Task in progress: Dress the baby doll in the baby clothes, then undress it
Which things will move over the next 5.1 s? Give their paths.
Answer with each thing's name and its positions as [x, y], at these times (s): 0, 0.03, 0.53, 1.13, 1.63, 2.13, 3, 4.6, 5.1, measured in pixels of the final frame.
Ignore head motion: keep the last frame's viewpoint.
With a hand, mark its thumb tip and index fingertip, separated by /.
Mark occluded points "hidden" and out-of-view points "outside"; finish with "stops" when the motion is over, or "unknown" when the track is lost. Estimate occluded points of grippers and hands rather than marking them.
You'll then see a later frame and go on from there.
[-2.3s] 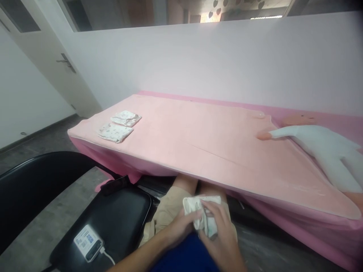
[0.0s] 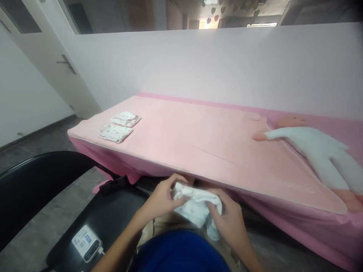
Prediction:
white patterned baby shirt: [197, 206] [198, 205] [200, 193] [204, 206] [203, 197] [207, 191] [196, 195] [202, 132] [203, 132]
left hand: [188, 200]/[189, 185] [189, 198]/[188, 185] [195, 183]/[187, 173] [210, 211]/[200, 198] [185, 188]/[184, 189] [199, 181]/[200, 184] [173, 167]/[176, 166] [176, 110]/[174, 111] [176, 115]/[174, 116]
right hand: [208, 199]/[205, 196] [209, 198]/[206, 194] [207, 195]/[211, 182] [206, 202]/[205, 180] [223, 191]/[220, 180] [203, 202]/[213, 198] [222, 212]/[222, 206] [231, 121]/[239, 121] [230, 121]/[231, 124]

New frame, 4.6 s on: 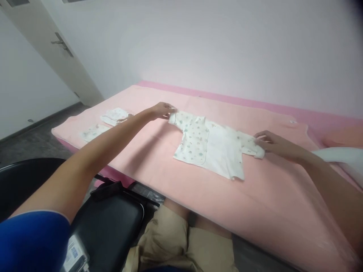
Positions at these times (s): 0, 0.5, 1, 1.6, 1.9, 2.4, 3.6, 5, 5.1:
white patterned baby shirt: [213, 145] [214, 144] [215, 142] [215, 142] [214, 140] [215, 142] [215, 142] [220, 143] [221, 145]
left hand: [179, 112]/[177, 112] [180, 118]/[177, 118] [178, 123]/[177, 120] [185, 122]/[183, 115] [185, 124]/[183, 117] [197, 130]/[195, 123] [205, 143]/[202, 134] [234, 124]/[233, 125] [235, 124]/[234, 124]
right hand: [259, 136]/[272, 135] [255, 133]/[256, 135] [252, 138]/[260, 135] [246, 138]/[248, 130] [246, 138]/[248, 129] [233, 151]/[232, 139] [231, 158]/[232, 146] [256, 156]/[261, 151] [255, 155]/[259, 147]

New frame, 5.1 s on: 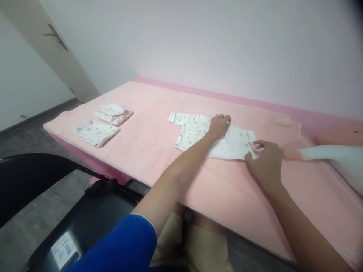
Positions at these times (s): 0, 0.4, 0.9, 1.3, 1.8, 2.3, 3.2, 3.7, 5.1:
white patterned baby shirt: [216, 142] [214, 144] [214, 144] [216, 136] [215, 136] [215, 137] [210, 136] [212, 137] [210, 139]
left hand: [230, 122]/[230, 122] [231, 130]/[228, 123] [230, 129]/[226, 119] [209, 128]/[200, 120] [207, 128]/[202, 123] unknown
right hand: [249, 152]/[252, 144] [225, 165]/[219, 149] [226, 171]/[221, 156] [199, 145]/[206, 149] [193, 146]/[200, 150] [171, 136]/[172, 135] [173, 153]/[164, 143] [185, 121]/[190, 113] [189, 120]/[195, 114]

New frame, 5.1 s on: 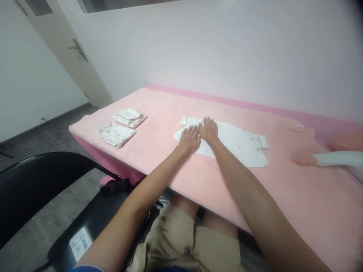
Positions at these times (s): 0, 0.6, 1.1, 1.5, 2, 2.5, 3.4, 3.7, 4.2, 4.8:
left hand: [200, 136]/[200, 128] [209, 128]/[205, 122] [209, 129]/[207, 121] [210, 128]/[208, 118] [210, 128]/[209, 119] [209, 138]/[203, 129] [247, 142]/[245, 136] [244, 136]/[244, 131] [239, 130]/[242, 127] [237, 131]/[238, 126]
right hand: [201, 123]/[206, 118] [226, 133]/[232, 123] [227, 134]/[229, 127] [226, 132]/[230, 125] [227, 132]/[231, 125] [236, 156]/[237, 145] [243, 162]/[245, 148] [244, 162]/[236, 153] [249, 162]/[241, 151] [257, 156]/[267, 166]

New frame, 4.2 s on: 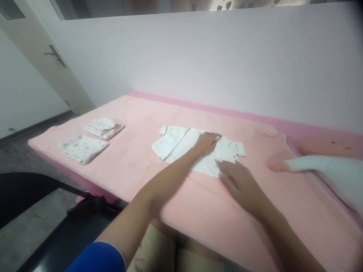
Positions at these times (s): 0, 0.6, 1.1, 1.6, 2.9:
left hand: [218, 140]/[221, 137] [216, 141]/[217, 136] [213, 139]/[210, 136] [214, 140]/[214, 137] [213, 139]/[214, 137]
right hand: [225, 176]/[217, 164] [235, 167]/[245, 177] [222, 173]/[219, 164] [217, 178]/[211, 168] [221, 176]/[226, 180]

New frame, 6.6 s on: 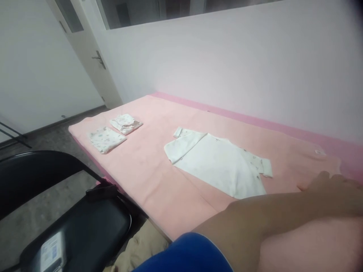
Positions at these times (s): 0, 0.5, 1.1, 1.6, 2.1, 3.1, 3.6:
white patterned baby shirt: [218, 161] [218, 161] [218, 161] [218, 161] [218, 161] [198, 158] [199, 159]
baby doll with white body: hidden outside [238, 170] [221, 164] [219, 161] [218, 168] [217, 167]

